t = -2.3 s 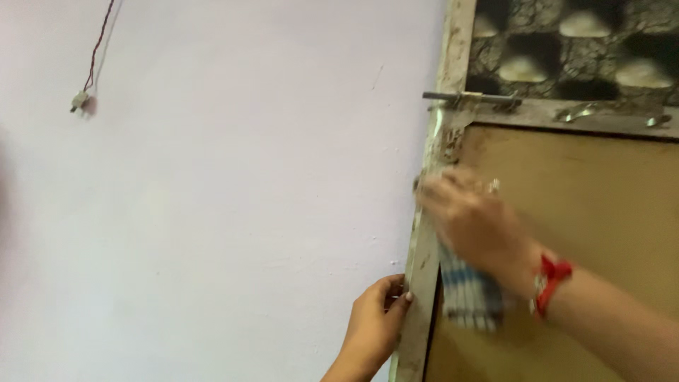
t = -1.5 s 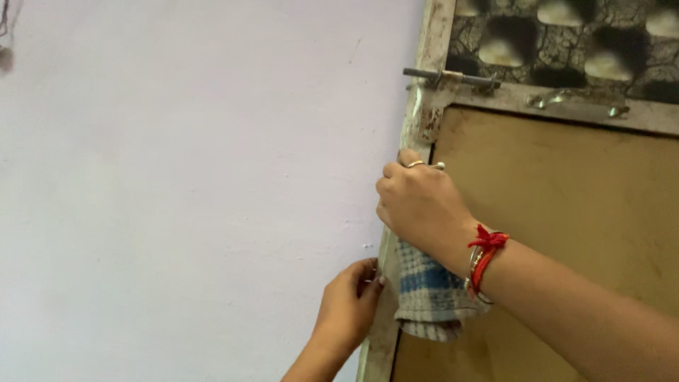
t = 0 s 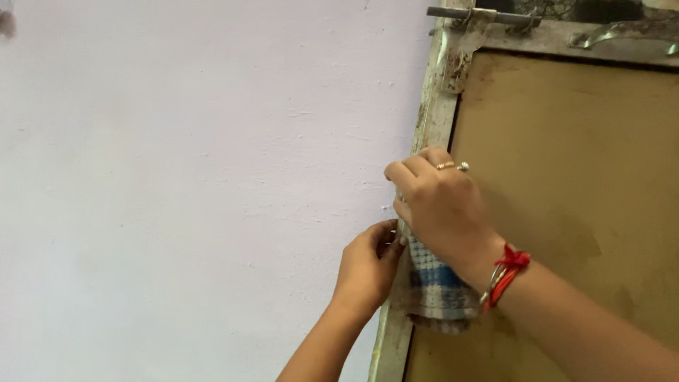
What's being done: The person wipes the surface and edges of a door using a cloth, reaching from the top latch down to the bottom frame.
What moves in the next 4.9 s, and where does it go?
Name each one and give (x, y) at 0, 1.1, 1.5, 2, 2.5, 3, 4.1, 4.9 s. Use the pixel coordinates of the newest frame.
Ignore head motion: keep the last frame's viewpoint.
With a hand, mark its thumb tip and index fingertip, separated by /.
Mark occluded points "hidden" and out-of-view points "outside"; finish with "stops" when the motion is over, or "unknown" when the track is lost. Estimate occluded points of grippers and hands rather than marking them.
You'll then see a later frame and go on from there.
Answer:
blue and white checked cloth: (435, 278) (414, 347) outside outside outside outside outside outside
left hand: (401, 237)/(396, 224) (356, 283)/(376, 275) (305, 355)/(324, 340) outside outside outside outside outside
right hand: (402, 195)/(397, 179) (386, 269)/(382, 254) (379, 316)/(372, 304) (377, 356)/(370, 342) (374, 347)/(366, 331) (374, 336)/(367, 321) outside outside

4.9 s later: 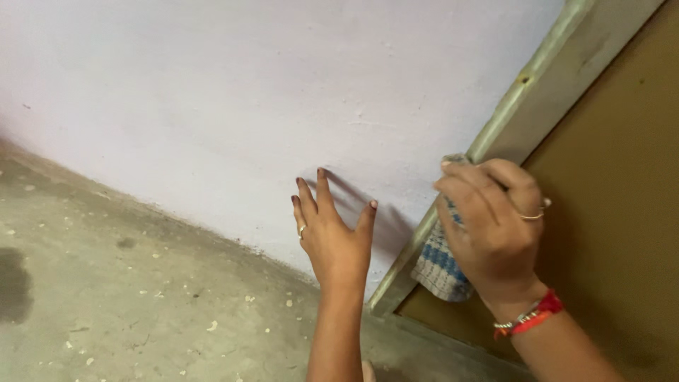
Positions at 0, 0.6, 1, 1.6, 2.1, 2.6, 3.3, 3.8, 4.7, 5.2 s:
blue and white checked cloth: (441, 253) (434, 276) (418, 299) (401, 318) (397, 335) (400, 338) (383, 345) hidden hidden (405, 362)
left hand: (376, 207)/(319, 171) (373, 220)/(323, 177) (358, 249)/(332, 239) (382, 258)/(389, 244) (379, 264)/(392, 243) (409, 272)/(400, 250) (412, 262)/(398, 247) (410, 256)/(397, 241) (428, 272)/(400, 248) (429, 270)/(398, 247)
right hand: (443, 191)/(443, 183) (432, 215)/(439, 203) (408, 243)/(406, 236) (399, 276)/(388, 256) (395, 288)/(380, 277) (400, 297)/(394, 290) (382, 304)/(376, 298) (386, 332)/(378, 314) (394, 339)/(392, 314) (391, 334)/(391, 318)

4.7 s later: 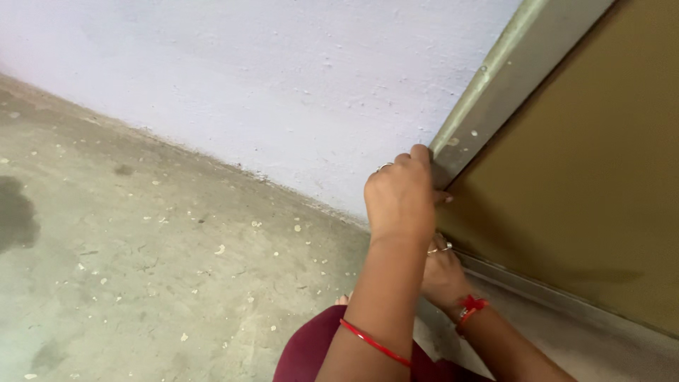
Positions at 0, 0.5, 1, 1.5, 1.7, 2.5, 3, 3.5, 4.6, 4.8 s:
blue and white checked cloth: hidden (417, 289) (439, 287) (451, 288) (431, 249) (482, 273) (476, 302) (427, 276) (504, 312) (487, 308)
left hand: (448, 196)/(417, 170) (449, 195)/(414, 169) (449, 193)/(411, 180) (449, 194)/(408, 189) (449, 192)/(408, 187) (446, 193)/(404, 189) (443, 195)/(398, 184) (445, 194)/(403, 179) (440, 198)/(399, 182) (439, 197)/(396, 184)
right hand: (406, 266)/(405, 243) (403, 262)/(404, 247) (445, 261)/(431, 237) (462, 278)/(462, 247) (435, 261)/(432, 234) (430, 267)/(421, 247) (503, 297)/(509, 293) (463, 271)/(462, 259) (557, 314)/(551, 307) (523, 300)/(517, 294)

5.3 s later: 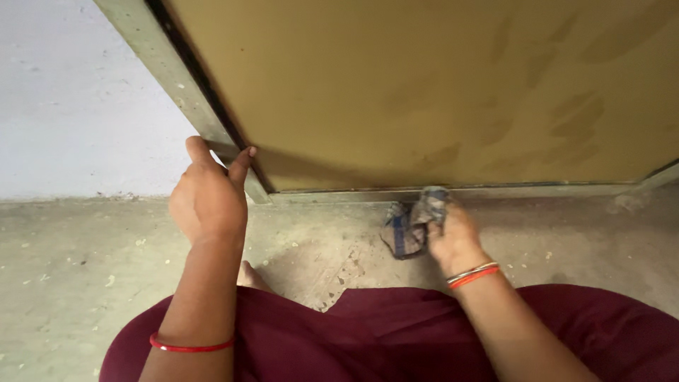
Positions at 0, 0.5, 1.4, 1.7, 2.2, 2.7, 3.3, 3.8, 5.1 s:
blue and white checked cloth: (416, 221) (421, 217) (451, 214) (475, 213) (461, 213) (466, 218) (472, 217) (477, 209) (452, 234)
left hand: (250, 151)/(205, 157) (248, 152)/(192, 138) (300, 170)/(354, 134) (301, 164)/(354, 132) (303, 168)/(350, 135) (305, 171)/(349, 137) stops
right hand: (447, 200)/(441, 195) (459, 199)/(453, 190) (464, 203)/(459, 197) (510, 194)/(510, 189) (497, 194)/(494, 187) (502, 195)/(501, 191) (504, 196)/(506, 188) (507, 188)/(510, 177) (402, 212)/(402, 188)

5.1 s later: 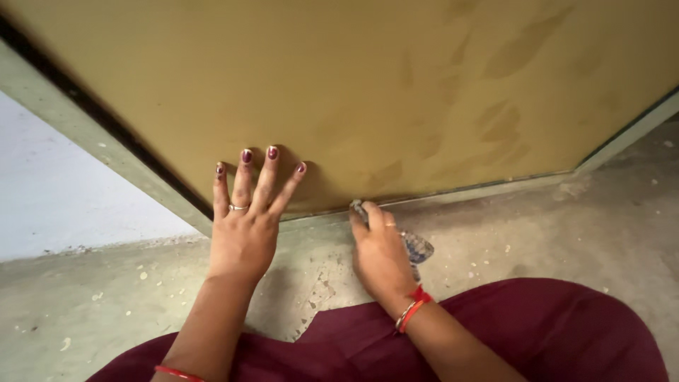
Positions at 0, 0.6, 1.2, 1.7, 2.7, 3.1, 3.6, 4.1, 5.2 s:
blue and white checked cloth: (412, 244) (439, 237) (469, 221) (447, 217) (447, 237) (404, 223) (433, 203) (446, 212) (490, 206)
left hand: (263, 205)/(299, 166) (305, 204)/(299, 170) (370, 207)/(375, 209) (394, 216)/(397, 222) (379, 208)/(368, 220) (381, 208)/(371, 217) (387, 201)/(374, 209) (388, 200)/(377, 211) (424, 197)/(408, 209)
right hand: (361, 229)/(359, 205) (456, 210)/(440, 193) (509, 194)/(504, 188) (461, 194)/(453, 194) (513, 201)/(495, 201) (421, 203)/(413, 200) (446, 197)/(465, 183) (477, 186)/(480, 184) (540, 179)/(552, 168)

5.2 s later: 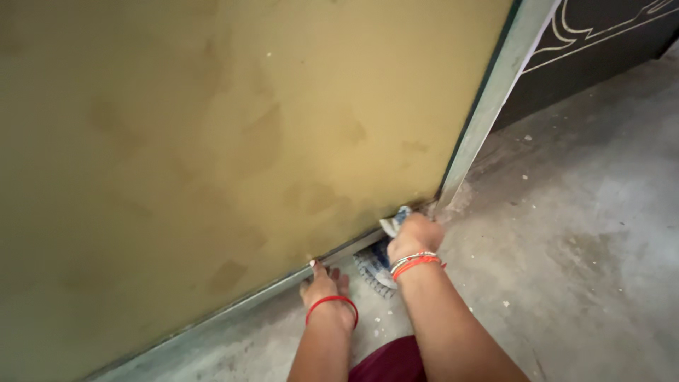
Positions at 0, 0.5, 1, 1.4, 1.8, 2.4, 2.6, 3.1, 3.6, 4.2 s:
blue and white checked cloth: (382, 253) (429, 202) (445, 207) (447, 197) (439, 192) (456, 193) (472, 178) (471, 144) (482, 126) (501, 104)
left hand: (315, 262)/(309, 275) (310, 262)/(313, 268) (307, 264)/(309, 272) (310, 262)/(316, 263) (309, 263)/(314, 267) (370, 203)/(418, 135) (319, 179)/(393, 101) (314, 175)/(389, 111) (323, 178)/(390, 113) (327, 175)/(408, 101)
right hand: (417, 213)/(425, 199) (439, 198)/(454, 181) (447, 195)/(463, 185) (448, 186)/(464, 170) (450, 184)/(465, 167) (454, 182)/(468, 170) (454, 178)/(474, 155) (454, 158)/(476, 124) (461, 148)/(486, 106) (474, 139)/(480, 99)

